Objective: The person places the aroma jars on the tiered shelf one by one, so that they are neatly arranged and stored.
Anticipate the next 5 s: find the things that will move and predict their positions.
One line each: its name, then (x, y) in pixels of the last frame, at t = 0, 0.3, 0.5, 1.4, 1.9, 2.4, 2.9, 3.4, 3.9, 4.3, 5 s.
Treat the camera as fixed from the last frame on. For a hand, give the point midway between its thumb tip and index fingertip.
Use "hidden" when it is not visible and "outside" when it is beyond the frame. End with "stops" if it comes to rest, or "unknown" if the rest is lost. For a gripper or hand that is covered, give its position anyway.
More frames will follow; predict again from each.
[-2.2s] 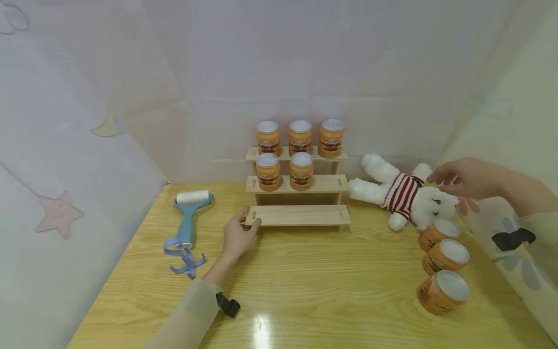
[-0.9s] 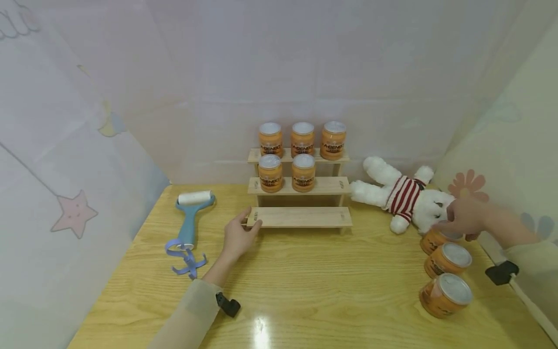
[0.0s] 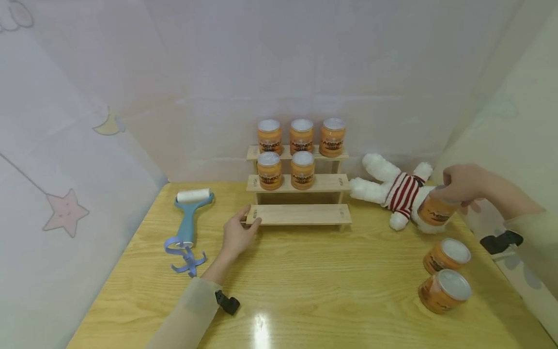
orange aroma jar: (438, 207) (416, 192) (403, 188) (346, 172) (341, 171) (338, 170) stops
right hand: (431, 195) (408, 177) (397, 171) (341, 160) (332, 161) (328, 163) (330, 161) (375, 176) (419, 196) (442, 219) (446, 242)

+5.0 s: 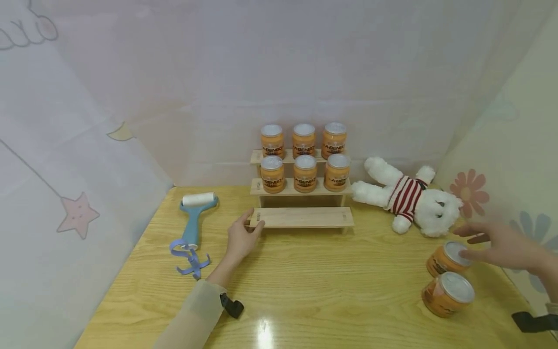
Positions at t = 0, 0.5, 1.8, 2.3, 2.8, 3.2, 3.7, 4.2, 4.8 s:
orange aroma jar: (450, 260) (448, 260) (410, 222) (374, 213) (341, 207) (316, 202) (296, 200) (283, 203) (277, 207)
right hand: (447, 244) (442, 255) (405, 218) (367, 208) (336, 201) (309, 196) (287, 195) (273, 198) (266, 202)

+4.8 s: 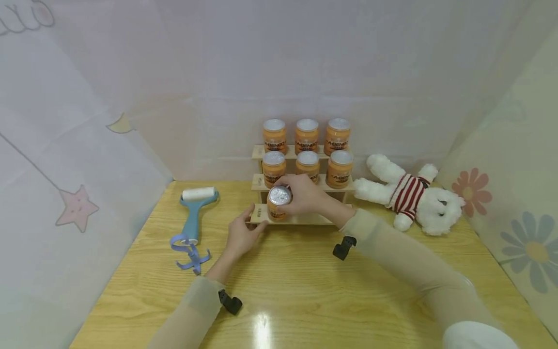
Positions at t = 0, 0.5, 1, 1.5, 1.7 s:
right hand: (267, 198) (264, 198) (264, 197) (268, 193) (282, 177)

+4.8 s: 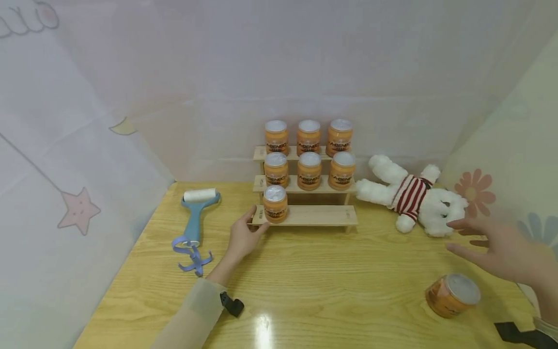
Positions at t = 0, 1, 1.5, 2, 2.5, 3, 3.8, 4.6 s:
orange aroma jar: (452, 296) (452, 294) (435, 247) (405, 221) (372, 209) (343, 203) (316, 202) (310, 205)
right hand: (438, 238) (440, 284) (425, 242) (395, 217) (363, 203) (332, 198) (305, 199) (297, 200)

